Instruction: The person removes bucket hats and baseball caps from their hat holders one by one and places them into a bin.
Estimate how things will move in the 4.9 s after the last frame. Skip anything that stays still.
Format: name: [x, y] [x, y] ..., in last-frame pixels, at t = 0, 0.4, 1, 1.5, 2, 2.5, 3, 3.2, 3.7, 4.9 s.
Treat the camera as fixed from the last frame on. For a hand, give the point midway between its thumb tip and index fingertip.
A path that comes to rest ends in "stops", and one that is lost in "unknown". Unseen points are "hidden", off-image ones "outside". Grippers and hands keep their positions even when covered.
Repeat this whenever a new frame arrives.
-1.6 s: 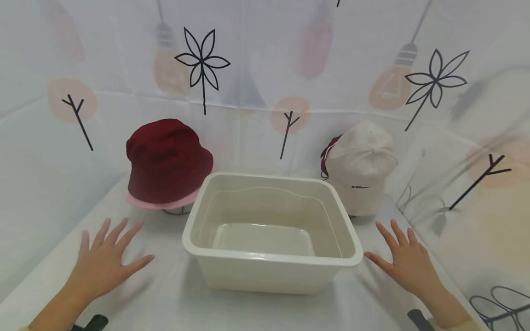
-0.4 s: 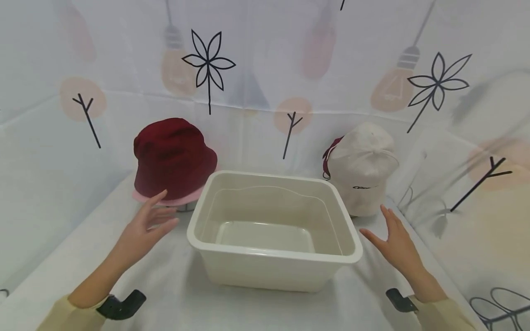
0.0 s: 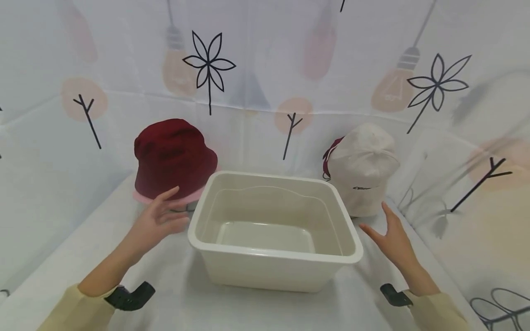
left hand: [190, 203] [200, 208] [205, 210] stops
right hand: [383, 214] [383, 209] [388, 205] [395, 196] [399, 186] [401, 179] unknown

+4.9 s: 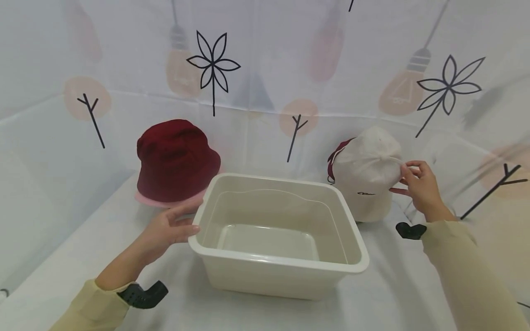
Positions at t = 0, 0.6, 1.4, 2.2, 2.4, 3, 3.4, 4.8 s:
white baseball cap: [368, 172] [370, 169] [377, 162] [381, 148] [382, 145] [379, 137] [369, 135] [294, 168]
right hand: [410, 165] [416, 159] [428, 148] [440, 136] [444, 132] [447, 129] [437, 126] [355, 152]

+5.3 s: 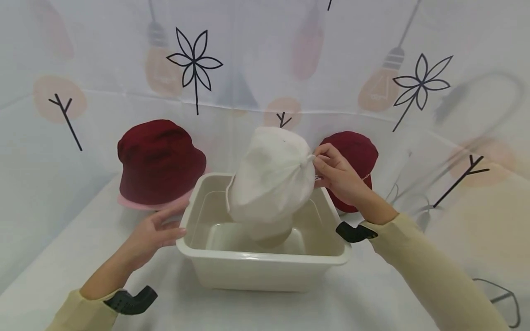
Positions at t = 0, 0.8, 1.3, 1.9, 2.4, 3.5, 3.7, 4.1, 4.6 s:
white baseball cap: [270, 181] [260, 205] [254, 211] [246, 226] [249, 235] stops
right hand: [321, 160] [293, 175] [284, 182] [264, 197] [266, 217] [239, 244] [243, 235] [251, 222] [271, 206]

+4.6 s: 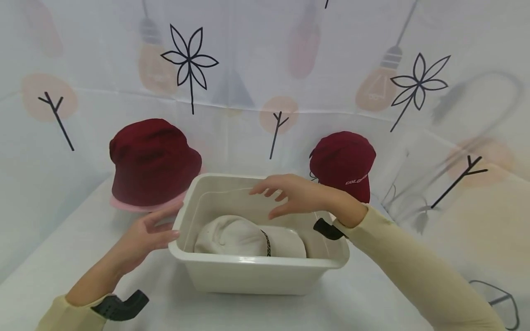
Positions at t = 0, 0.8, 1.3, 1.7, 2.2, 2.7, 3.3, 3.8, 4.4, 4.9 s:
right hand: [267, 207] [318, 204] [339, 200] [350, 192] [355, 192] [360, 191] [369, 185] [371, 178] [372, 171] [371, 168]

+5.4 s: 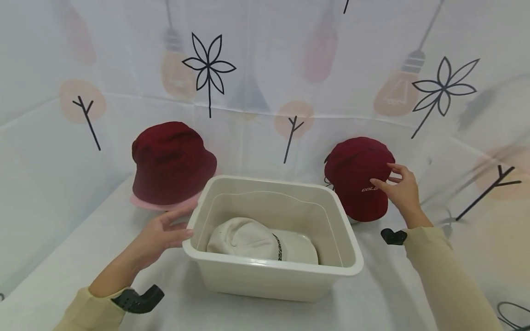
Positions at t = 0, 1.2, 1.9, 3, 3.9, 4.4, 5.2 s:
dark red baseball cap: [359, 175] [359, 175] [357, 175] [369, 167] [393, 152] [392, 148] [380, 144]
right hand: [391, 170] [388, 161] [385, 166] [407, 154] [438, 144] [443, 142] [435, 142]

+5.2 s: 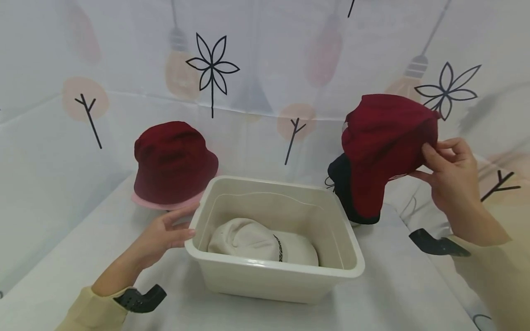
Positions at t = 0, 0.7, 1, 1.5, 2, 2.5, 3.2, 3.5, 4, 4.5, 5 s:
dark red baseball cap: [384, 148] [356, 151] [331, 162] [300, 187] [282, 207] [269, 219] [253, 230] [250, 233] [252, 237] [249, 241] [251, 241]
right hand: [437, 146] [410, 146] [385, 154] [348, 172] [319, 185] [295, 192] [270, 204] [267, 210] [253, 233] [248, 251] [256, 250]

